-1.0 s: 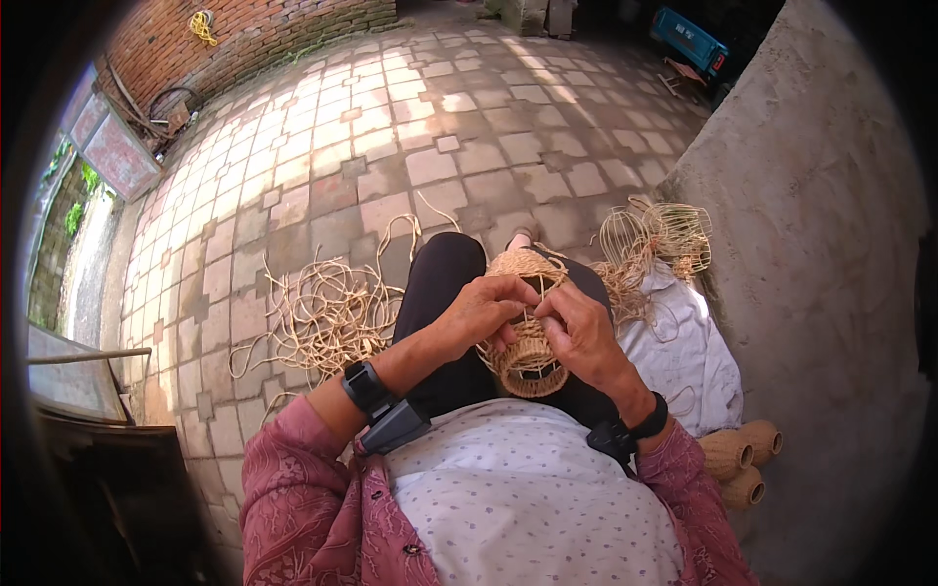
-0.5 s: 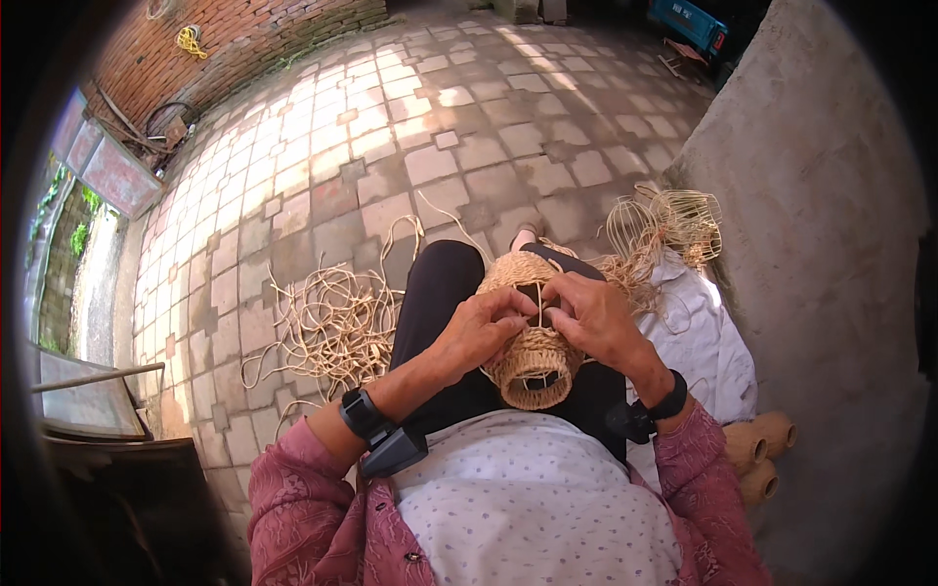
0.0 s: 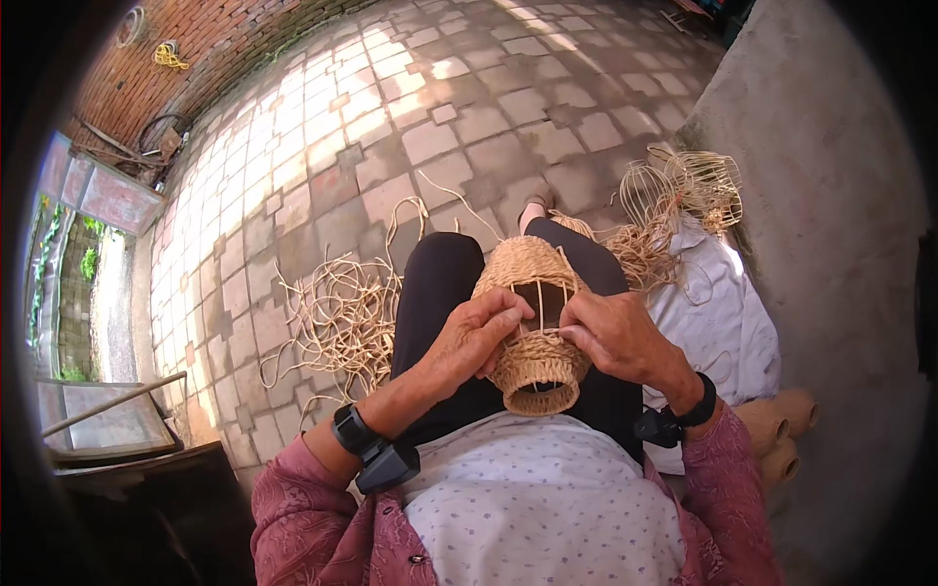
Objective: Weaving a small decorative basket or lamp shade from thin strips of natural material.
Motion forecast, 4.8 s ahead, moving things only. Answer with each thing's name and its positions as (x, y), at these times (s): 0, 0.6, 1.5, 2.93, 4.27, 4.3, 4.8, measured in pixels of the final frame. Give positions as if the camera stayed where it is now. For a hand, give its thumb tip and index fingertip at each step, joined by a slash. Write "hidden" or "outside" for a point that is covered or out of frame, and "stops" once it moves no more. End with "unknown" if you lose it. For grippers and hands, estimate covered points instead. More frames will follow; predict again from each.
tan weaving strand: (548, 331) (554, 324) (549, 330) (604, 337) (550, 312) stops
left hand: (521, 312)/(527, 317) (530, 333)/(521, 333) (525, 332)/(519, 335) (486, 322)/(485, 306) (524, 335)/(532, 320) (524, 334)/(532, 319) (532, 328)/(537, 321)
right hand: (566, 334)/(574, 327) (579, 340)/(581, 328) (570, 334)/(577, 323) (621, 344)/(618, 354) (556, 294)/(574, 303) (556, 294)/(574, 303) (565, 295)/(578, 293)

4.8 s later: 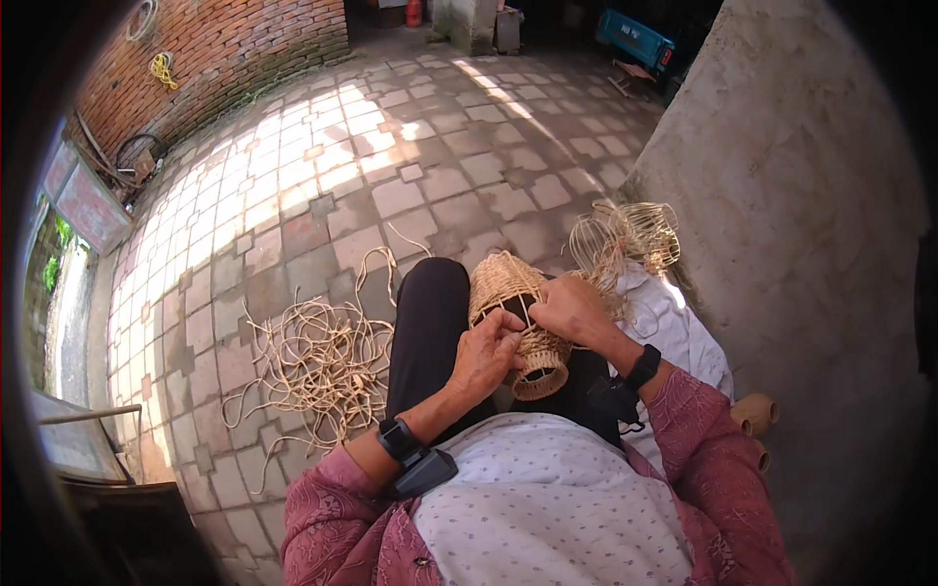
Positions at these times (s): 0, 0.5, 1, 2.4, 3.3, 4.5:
small woven basket: (519, 321) (522, 322) (520, 323) (511, 324) (509, 324) (460, 226)
tan weaving strand: (529, 322) (537, 308) (518, 313) (513, 309) (508, 298) (512, 230)
left hand: (515, 337)/(519, 332) (515, 335)/(514, 331) (515, 342)/(517, 332) (472, 296)/(474, 288) (458, 280)/(462, 273) (512, 361)/(515, 347)
right hand: (539, 311)/(549, 311) (544, 285)/(550, 295) (522, 306)/(521, 299) (553, 316)/(554, 307) (568, 319)/(570, 311) (548, 318)/(551, 312)

